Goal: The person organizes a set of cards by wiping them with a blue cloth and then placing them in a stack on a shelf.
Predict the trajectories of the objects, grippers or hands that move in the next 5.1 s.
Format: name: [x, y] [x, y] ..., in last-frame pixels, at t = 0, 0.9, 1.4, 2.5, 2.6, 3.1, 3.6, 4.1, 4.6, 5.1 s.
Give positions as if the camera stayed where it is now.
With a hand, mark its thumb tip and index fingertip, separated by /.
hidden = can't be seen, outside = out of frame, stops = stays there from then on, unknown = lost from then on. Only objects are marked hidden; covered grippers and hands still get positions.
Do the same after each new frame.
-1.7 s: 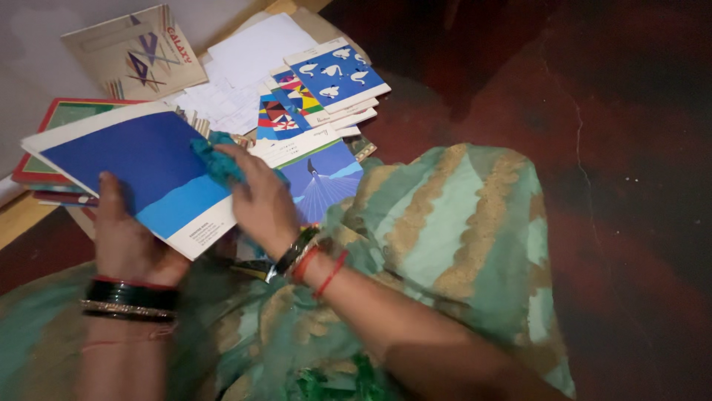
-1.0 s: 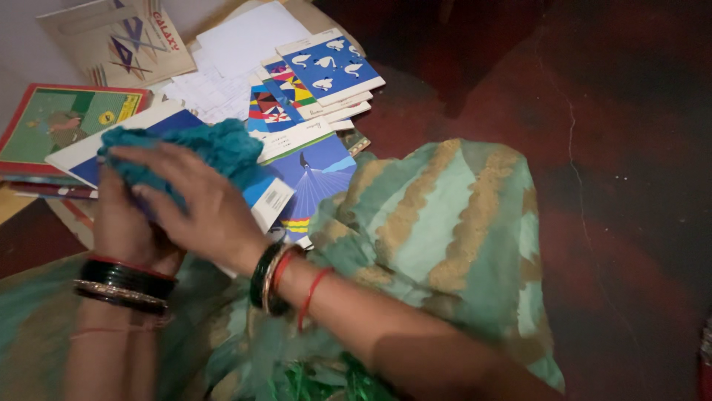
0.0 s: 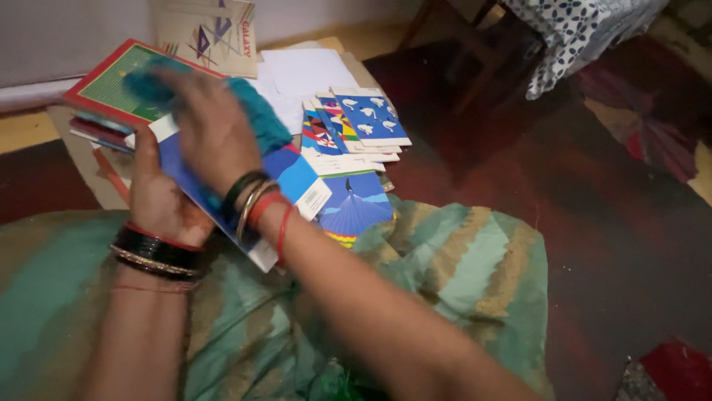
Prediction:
blue card with yellow sailboat: [228, 184] [244, 182] [252, 167] [242, 163] [241, 168] [211, 147] [202, 136] [192, 132] [221, 141] [232, 142]
teal blue cloth: [222, 109] [267, 132] [201, 205] [239, 167] [273, 136] [252, 149] [254, 144] [266, 147] [283, 143] [280, 132]
left hand: [138, 127]/[200, 108] [164, 126]/[210, 106] [124, 126]/[161, 103] [159, 134]/[196, 120] [159, 137]/[211, 113] [147, 134]/[185, 104] [152, 137]/[198, 112] [155, 138]/[190, 115] [177, 136]/[221, 115] [220, 155]/[233, 132]
right hand: [180, 110]/[162, 79] [262, 109]/[280, 66] [198, 175]/[181, 130] [220, 177]/[192, 135] [248, 151]/[223, 103] [235, 171]/[215, 117] [243, 170]/[217, 123] [262, 171]/[241, 132] [275, 161]/[255, 124] [273, 146]/[257, 99]

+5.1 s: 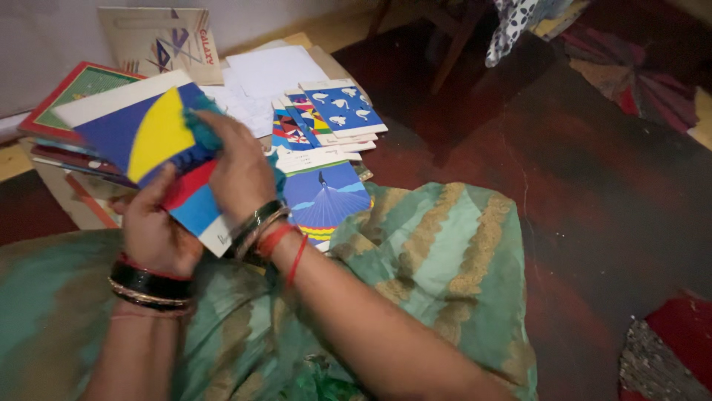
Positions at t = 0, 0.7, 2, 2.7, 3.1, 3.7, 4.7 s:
blue card with yellow sailboat: [178, 156] [192, 178] [160, 168] [143, 162] [135, 163] [154, 169] [186, 202]
teal blue cloth: [228, 139] [178, 141] [240, 140] [221, 161] [208, 162] [206, 165] [201, 175]
left hand: [166, 171]/[179, 146] [170, 198]/[172, 158] [86, 156]/[151, 118] [120, 160]/[148, 136] [86, 165]/[123, 127] [87, 151]/[118, 121] [118, 158]/[153, 151]
right hand: [223, 155]/[197, 109] [176, 181]/[122, 160] [213, 145]/[200, 108] [200, 193]/[171, 150] [214, 183]/[188, 139] [191, 212]/[149, 167] [180, 215]/[149, 173]

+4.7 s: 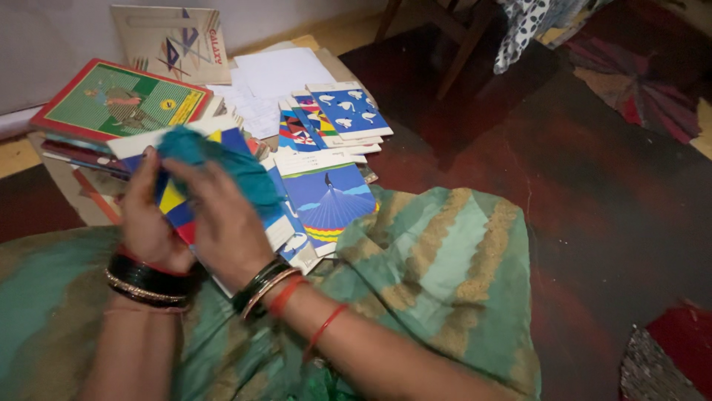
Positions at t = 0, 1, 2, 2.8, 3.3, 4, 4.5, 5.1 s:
blue card with yellow sailboat: [206, 195] [217, 188] [192, 184] [195, 169] [205, 176] [206, 168] [180, 162] [189, 171]
teal blue cloth: [222, 169] [250, 146] [196, 180] [258, 133] [253, 122] [247, 130] [200, 148] [202, 158]
left hand: [145, 150]/[176, 144] [157, 152]/[194, 132] [113, 155]/[144, 133] [133, 157]/[169, 128] [140, 150]/[180, 121] [152, 151]/[192, 123] [116, 156]/[153, 131] [123, 158]/[167, 131]
right hand: [201, 207]/[174, 165] [254, 164]/[235, 123] [170, 229]/[147, 182] [245, 160]/[225, 113] [226, 142]/[210, 92] [220, 148]/[205, 100] [179, 189]/[145, 137] [175, 194]/[144, 140]

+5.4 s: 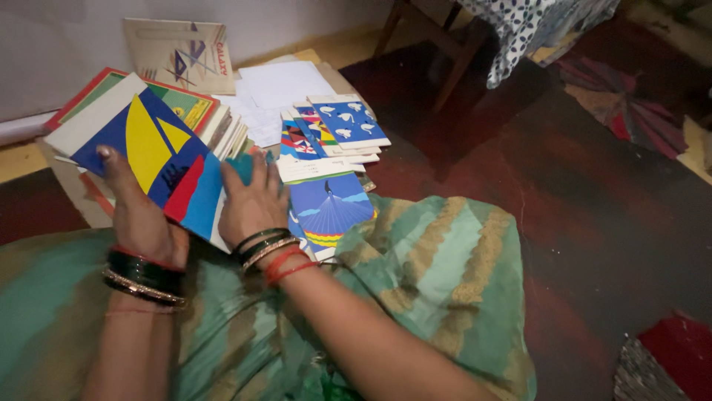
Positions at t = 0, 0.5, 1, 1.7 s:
blue card with yellow sailboat: [158, 162] outside outside outside
teal blue cloth: [245, 170] [280, 216] stops
left hand: [93, 152]/[142, 122] outside outside outside
right hand: [231, 199]/[220, 155] [20, 260]/outside outside outside

